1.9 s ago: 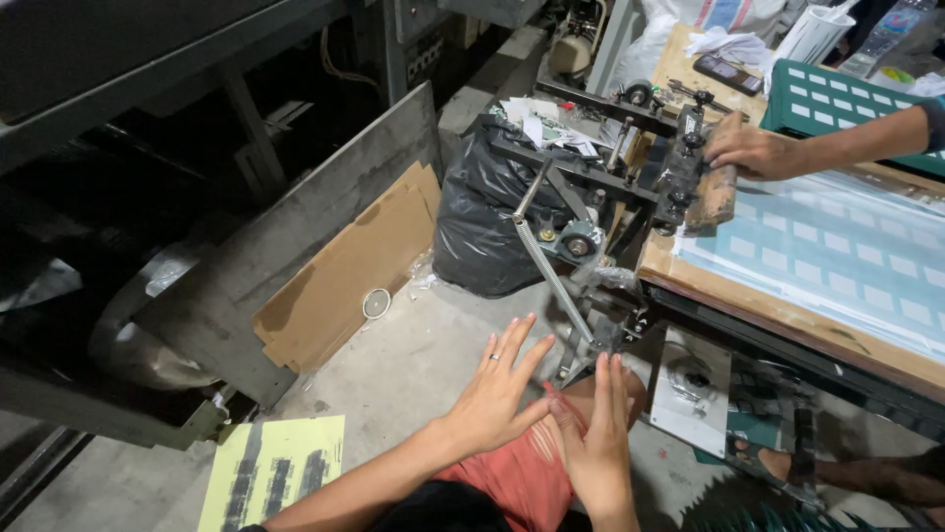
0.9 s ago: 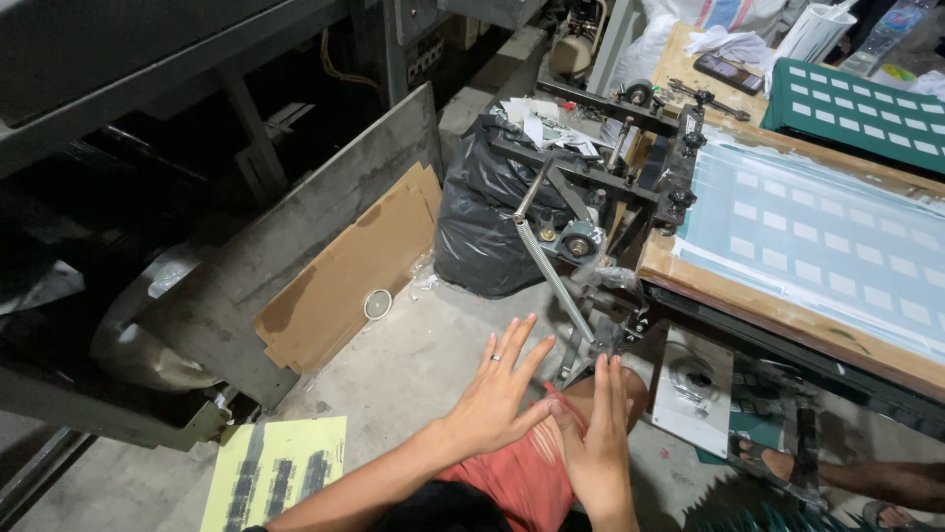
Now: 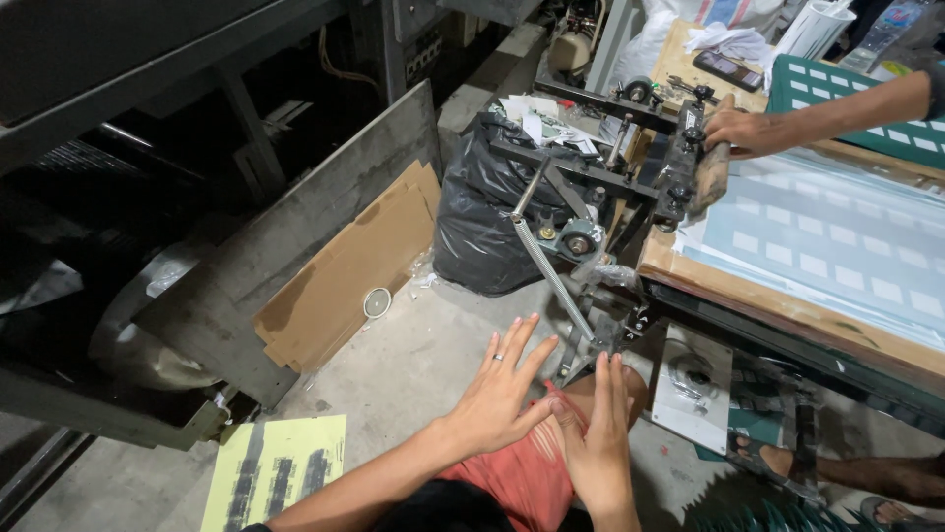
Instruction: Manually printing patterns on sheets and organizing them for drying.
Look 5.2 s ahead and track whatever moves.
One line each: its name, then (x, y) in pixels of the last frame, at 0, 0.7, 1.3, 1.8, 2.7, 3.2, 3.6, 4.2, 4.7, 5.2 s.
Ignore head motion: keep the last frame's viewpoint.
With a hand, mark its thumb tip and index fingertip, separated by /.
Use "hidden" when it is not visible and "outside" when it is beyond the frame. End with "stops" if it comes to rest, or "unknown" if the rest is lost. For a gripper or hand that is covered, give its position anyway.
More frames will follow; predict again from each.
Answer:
green sheet with white squares: hidden hidden hidden hidden (837, 302) (837, 302) (837, 302) (837, 302) (820, 330) outside
left hand: (554, 407)/(551, 338) (556, 408)/(551, 337) (556, 407)/(549, 335) (553, 406)/(549, 335) (549, 402)/(547, 332) (550, 402)/(547, 333) (561, 403)/(559, 335) (612, 469)/(622, 418) (600, 448)/(600, 399) (590, 434)/(592, 397)
right hand: (553, 401)/(606, 355) (553, 402)/(607, 356) (554, 401)/(606, 355) (552, 401)/(604, 354) (548, 398)/(599, 352) (547, 397)/(598, 353) (559, 404)/(613, 358) (922, 405)/outside (894, 384)/(901, 386) outside

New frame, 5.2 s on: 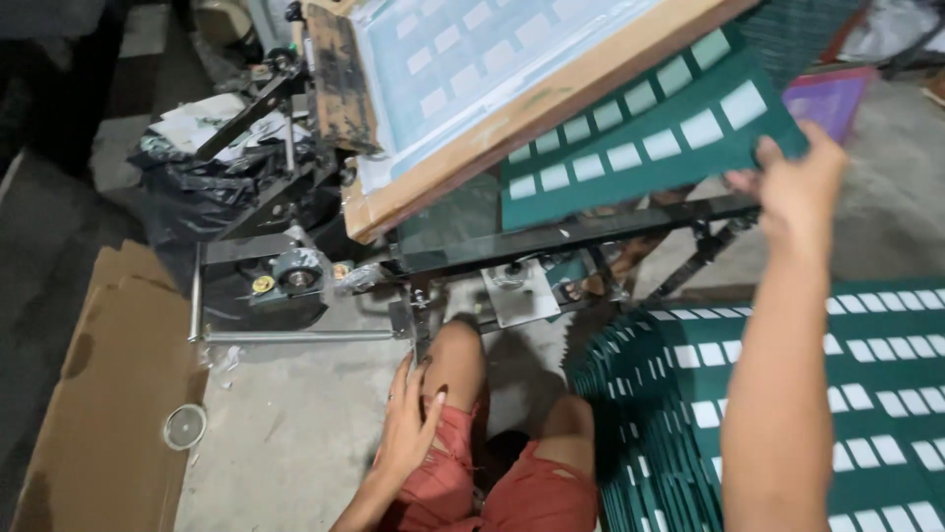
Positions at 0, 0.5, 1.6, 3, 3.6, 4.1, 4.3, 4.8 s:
green sheet with white squares: (635, 133) (714, 359) outside outside outside outside outside outside
left hand: (440, 394)/(422, 360) (463, 270)/(500, 289) (601, 494)/(630, 489) outside (601, 527)/outside (603, 527)/outside stops
right hand: (762, 143)/(772, 121) outside outside outside outside outside outside outside

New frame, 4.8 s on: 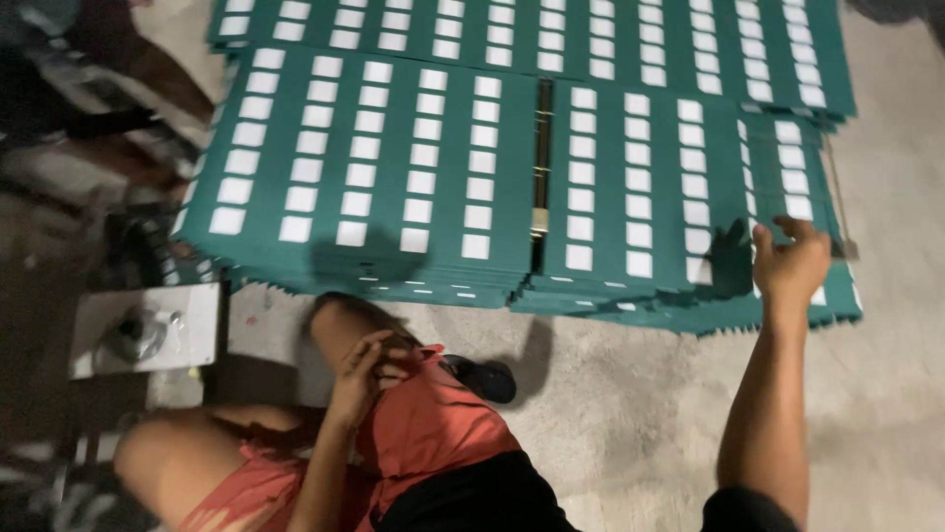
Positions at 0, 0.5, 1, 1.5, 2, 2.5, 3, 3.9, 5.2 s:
green sheet with white squares: hidden hidden hidden outside outside (333, 214) (502, 237) (795, 178) (818, 175)
left hand: (373, 343)/(387, 331) (227, 423)/(196, 395) (262, 412)/(261, 394) (277, 410)/(272, 380) (231, 414)/(233, 395) (91, 329)/(166, 288) (332, 289)/(344, 249) (580, 287)/(588, 262) (500, 335)/(507, 331)
right hand: (759, 229)/(779, 223) (243, 345)/(224, 316) outside outside outside (435, 57)/(429, 53) (653, 101)/(642, 93) (931, 244)/(930, 238) (944, 210)/outside

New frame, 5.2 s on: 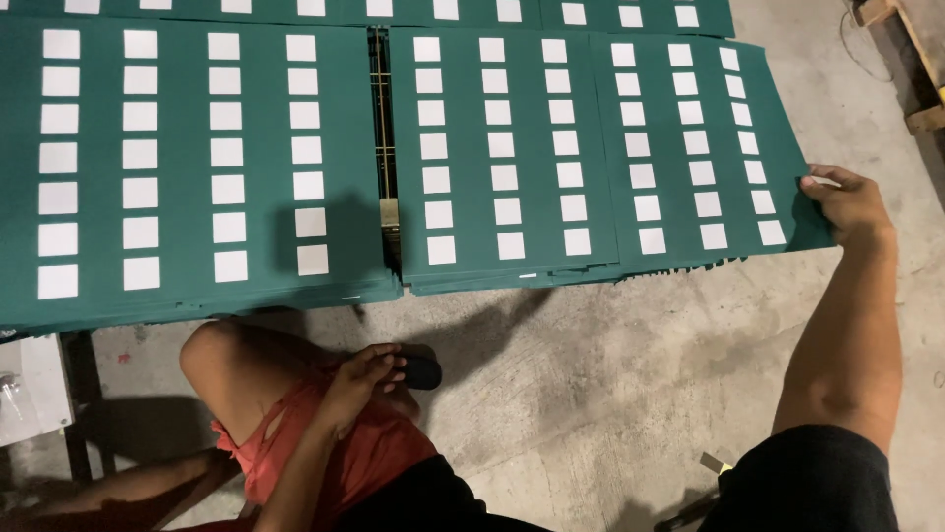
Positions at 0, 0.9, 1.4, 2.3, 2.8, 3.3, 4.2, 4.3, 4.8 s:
green sheet with white squares: (697, 145) (690, 140) (690, 139) (668, 155) (668, 155) (668, 155) hidden hidden hidden
yellow wire drying rack shelf: hidden hidden hidden hidden hidden outside (97, 160) stops
left hand: (389, 359)/(399, 349) (390, 356)/(401, 345) (390, 355)/(401, 345) (374, 344)/(388, 334) (176, 438)/(177, 417) (132, 482)/(145, 452) (102, 489)/(132, 455) (89, 501)/(117, 466) (97, 531)/(110, 500)
right hand: (803, 178)/(805, 171) (787, 181)/(790, 163) (813, 182)/(822, 156) (807, 9)/(792, 19) unknown

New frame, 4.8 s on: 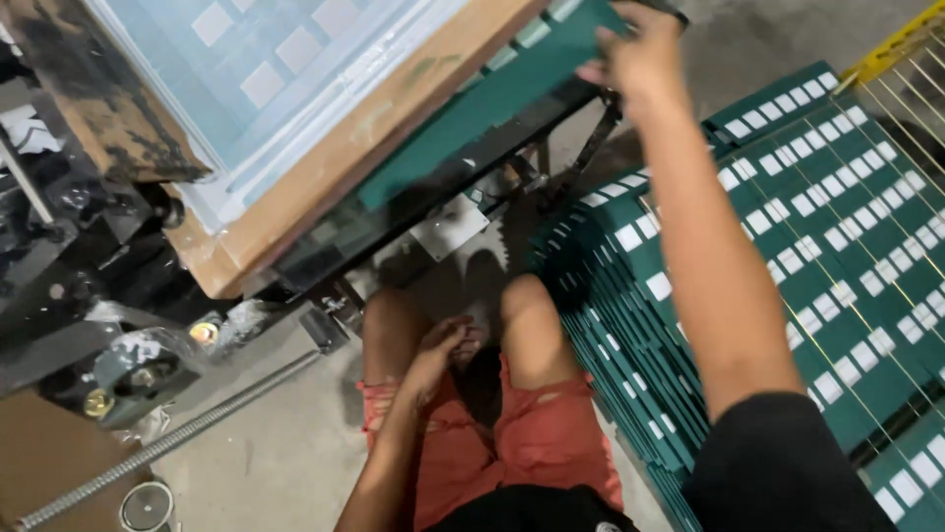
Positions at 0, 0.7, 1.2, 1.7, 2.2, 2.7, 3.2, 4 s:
green sheet with white squares: (495, 96) (768, 370) (801, 352) (738, 310) (769, 277) (872, 149) (855, 141) (850, 135)
left hand: (461, 330)/(471, 320) (557, 292)/(586, 290) (584, 333)/(602, 313) (575, 308)/(592, 287) (539, 300)/(548, 275) (452, 329)/(466, 314) (450, 334)/(464, 318) (452, 341)/(468, 316)
right hand: (604, 36)/(605, 10) outside outside (864, 454)/(836, 404) (842, 400)/(832, 382) (890, 247)/(900, 237) (883, 224)/(894, 215) (890, 214)/(889, 216)

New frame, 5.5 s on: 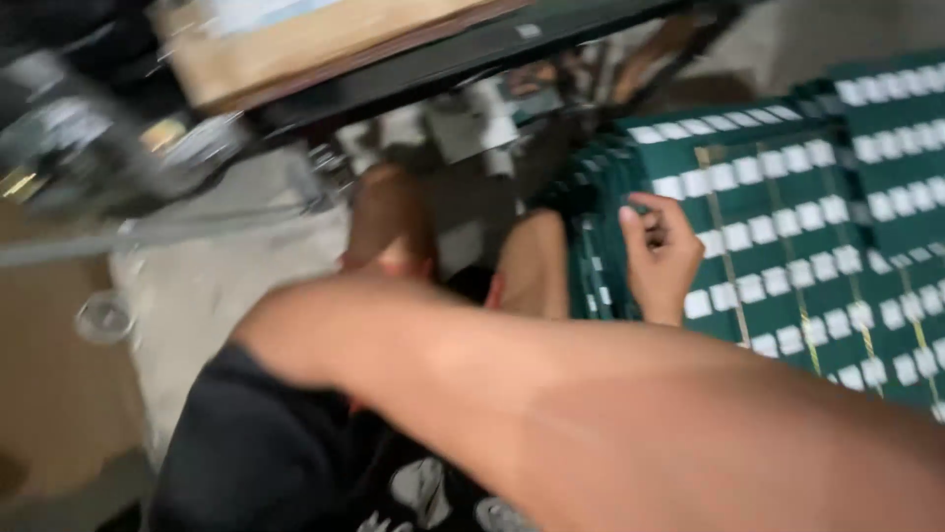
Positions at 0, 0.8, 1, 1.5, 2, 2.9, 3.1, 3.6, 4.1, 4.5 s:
left hand: (674, 367)/(728, 354) (475, 275)/(497, 263) (454, 253)/(470, 240) (460, 252)/(475, 246) (472, 259)/(480, 250) (484, 267)/(479, 235) (487, 268)/(481, 240) (490, 271)/(488, 240) (479, 272)/(496, 250) (478, 281)/(498, 270)
right hand: (626, 213)/(634, 203) (683, 40)/(693, 23) outside outside outside (486, 242)/(492, 223) (487, 241)/(492, 222) (495, 241)/(499, 224) (662, 39)/(672, 19) (684, 2)/outside

